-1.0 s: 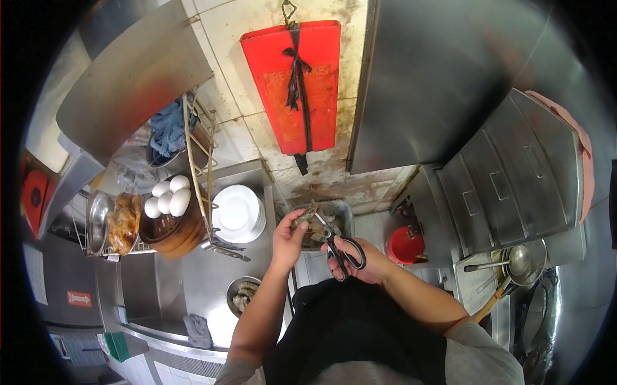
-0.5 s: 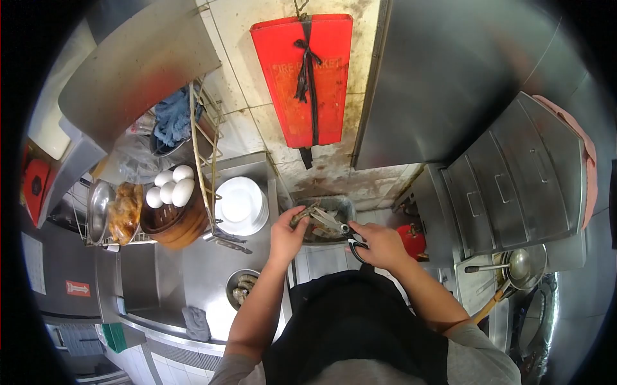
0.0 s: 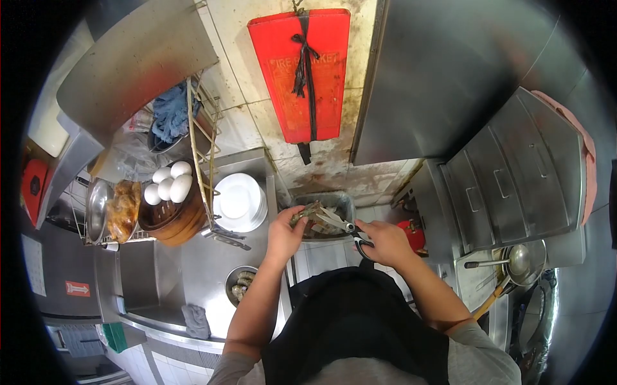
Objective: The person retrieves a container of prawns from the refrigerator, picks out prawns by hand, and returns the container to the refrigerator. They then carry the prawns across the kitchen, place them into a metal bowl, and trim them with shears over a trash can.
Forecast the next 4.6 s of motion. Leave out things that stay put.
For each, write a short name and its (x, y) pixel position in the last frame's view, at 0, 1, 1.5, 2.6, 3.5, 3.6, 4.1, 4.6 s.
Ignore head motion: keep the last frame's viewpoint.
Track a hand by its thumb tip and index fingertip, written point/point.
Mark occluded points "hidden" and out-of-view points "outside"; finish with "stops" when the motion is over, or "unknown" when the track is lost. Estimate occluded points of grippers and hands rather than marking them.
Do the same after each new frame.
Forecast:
black-handled kitchen shears: (350, 228) (349, 237) (352, 234) (344, 238) (368, 233) (369, 233) (349, 242) (360, 245)
raw grey prawn: (304, 213) (319, 232) (316, 232) (319, 222) (300, 232) (294, 233) (279, 252) (297, 228)
left hand: (305, 217)/(301, 207) (316, 234)/(317, 225) (319, 235)/(316, 228) (323, 224)/(322, 214) (297, 232)/(295, 219) (295, 238)/(293, 221) (284, 253)/(276, 237) (303, 235)/(290, 215)
right hand: (357, 245)/(358, 219) (358, 251)/(354, 230) (352, 247)/(352, 232) (341, 246)/(341, 245) (363, 237)/(363, 241) (365, 236)/(364, 240) (344, 251)/(345, 245) (361, 260)/(362, 244)

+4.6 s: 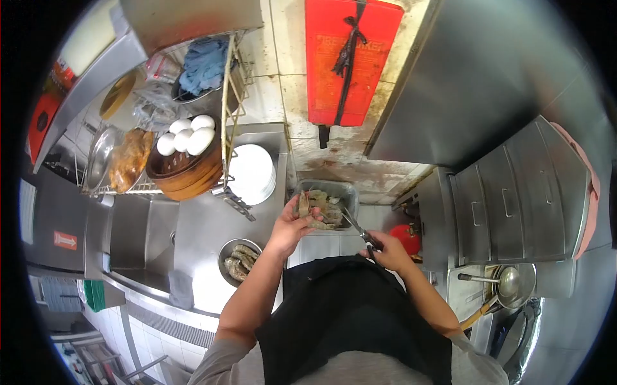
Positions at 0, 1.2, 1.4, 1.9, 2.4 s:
left hand: (311, 215)/(300, 193) (224, 258)/(221, 252) (229, 268)/(230, 260) (231, 268)/(228, 258) (238, 268)/(242, 253)

